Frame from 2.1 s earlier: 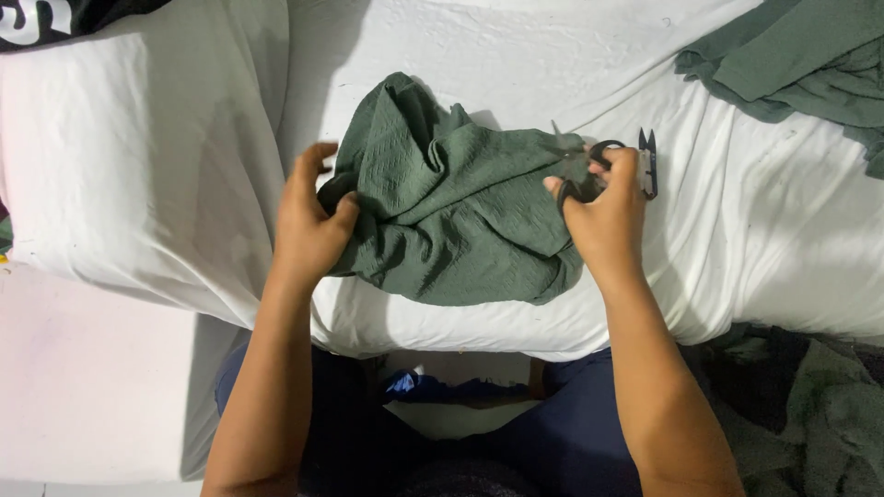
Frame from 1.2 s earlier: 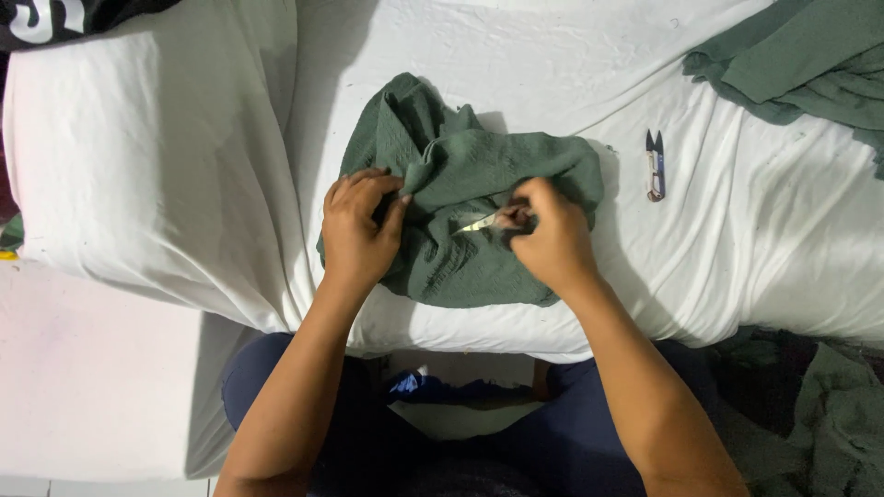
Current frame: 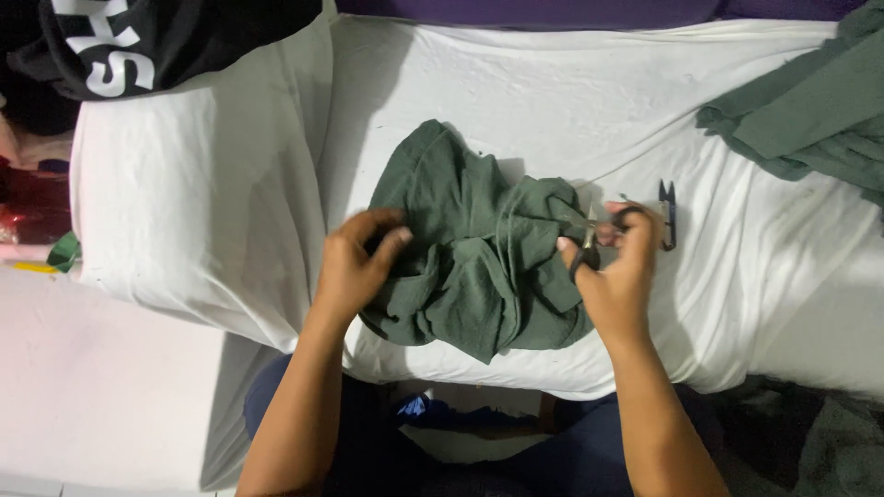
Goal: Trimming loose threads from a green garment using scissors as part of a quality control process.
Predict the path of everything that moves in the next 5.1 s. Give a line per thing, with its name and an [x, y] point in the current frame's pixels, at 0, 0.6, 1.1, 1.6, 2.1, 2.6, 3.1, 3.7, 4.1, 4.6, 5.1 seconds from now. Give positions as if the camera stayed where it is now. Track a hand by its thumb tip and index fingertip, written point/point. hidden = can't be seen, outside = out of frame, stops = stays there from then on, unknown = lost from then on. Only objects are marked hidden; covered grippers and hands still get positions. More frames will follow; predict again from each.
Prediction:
green crinkled shirt: [472, 251] [466, 249] [469, 253] [466, 259] [463, 259] [473, 254] [475, 250] [464, 260] [477, 264] [477, 190] [471, 229]
black-handled scissors: [594, 232] [567, 232] [624, 221] [461, 185] [492, 155] [509, 298] [597, 309] [605, 302] [558, 277] [643, 158] [582, 329]
left hand: [410, 237]/[404, 221] [395, 188]/[390, 191] [352, 262]/[355, 269] [442, 331]/[430, 314] [406, 237]/[406, 214] [441, 193]/[440, 184] [426, 359]/[410, 327] [363, 267]/[367, 264] [426, 268]/[380, 213] [364, 100]/[345, 84] [379, 337]/[397, 296]
right hand: [562, 239]/[610, 209] [528, 237]/[565, 213] [575, 229]/[618, 202] [455, 207]/[477, 174] [469, 178]/[495, 161] [473, 327]/[495, 295] [547, 315]/[603, 285] [563, 291]/[608, 290] [530, 285]/[568, 259] [607, 164]/[653, 150] [553, 339]/[580, 311]

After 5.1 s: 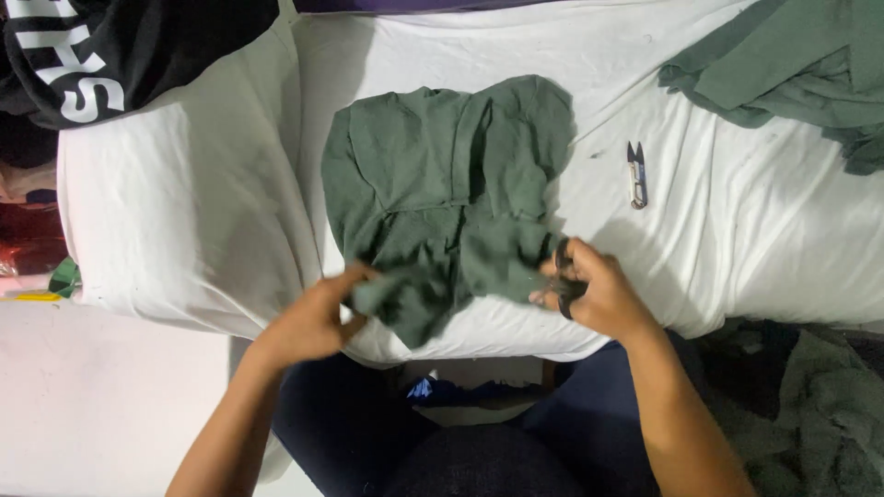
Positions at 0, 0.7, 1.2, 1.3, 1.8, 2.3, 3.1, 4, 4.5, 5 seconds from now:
green crinkled shirt: [445, 200] [451, 209] [429, 148] [437, 178] [456, 237] [449, 216] [431, 207] [427, 204] [411, 201] [414, 203]
black-handled scissors: [559, 282] [577, 148] [701, 116] [743, 104] [597, 263] [546, 221] [513, 227] [415, 203] [459, 190] [435, 219]
left hand: [370, 311]/[382, 271] [332, 149]/[337, 156] [174, 26]/[172, 46] [224, 115]/[237, 92] [338, 283]/[322, 241] [350, 244]/[340, 213] [366, 232]/[362, 209] [385, 193]/[387, 187] [376, 202]/[376, 192] [391, 219]/[383, 193]
right hand: [534, 295]/[556, 266] [541, 150]/[574, 136] unknown

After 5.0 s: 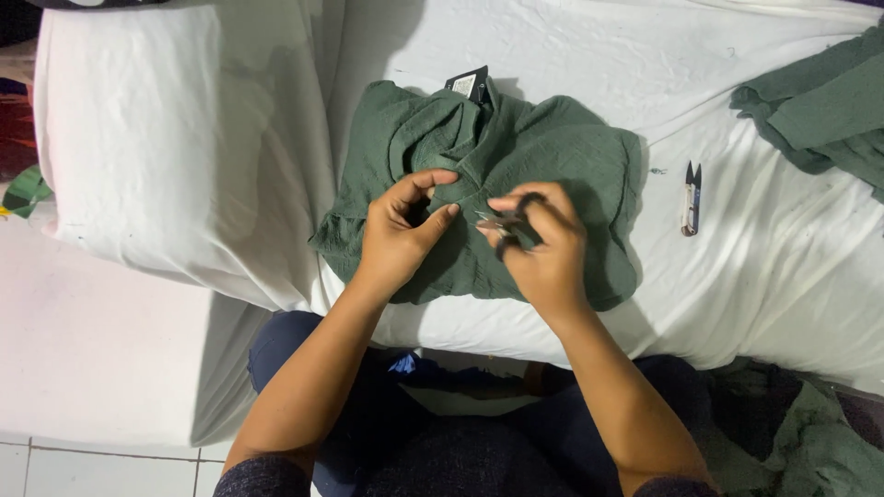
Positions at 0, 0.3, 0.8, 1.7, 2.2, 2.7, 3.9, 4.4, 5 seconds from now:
black-handled scissors: [508, 221] [474, 207] [532, 211] [513, 208] [520, 198] [512, 192] [539, 210] [532, 210] [515, 199]
right hand: [476, 222]/[491, 205] [472, 203]/[468, 198] [511, 226]/[536, 205] [521, 213]/[541, 196] [539, 181]/[553, 183] [528, 164]/[551, 179] [524, 229]/[545, 180] [533, 226]/[559, 207] [525, 206]/[544, 188]

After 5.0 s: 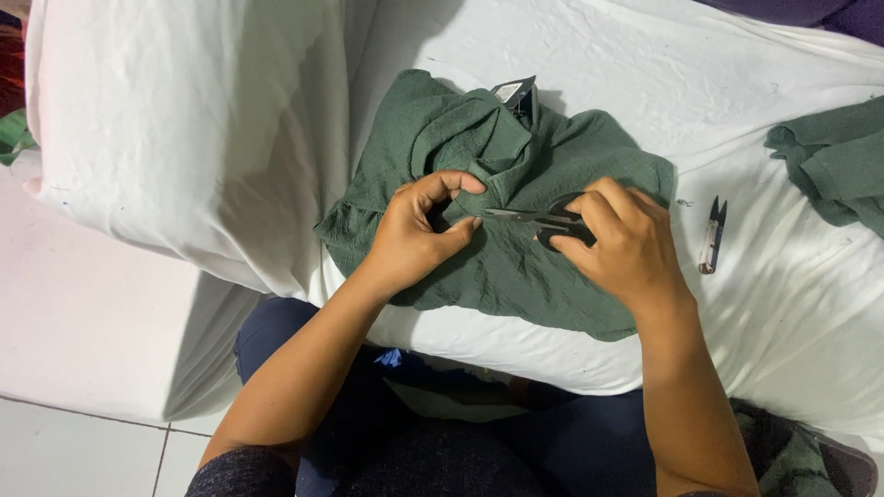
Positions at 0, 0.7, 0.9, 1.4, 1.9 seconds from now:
black-handled scissors: [540, 218] [557, 210] [542, 219] [536, 212] [542, 217]
right hand: [550, 226]/[573, 212] [557, 219]/[585, 208] [547, 227]/[577, 210] [552, 213]/[577, 211] [529, 233]/[563, 214]

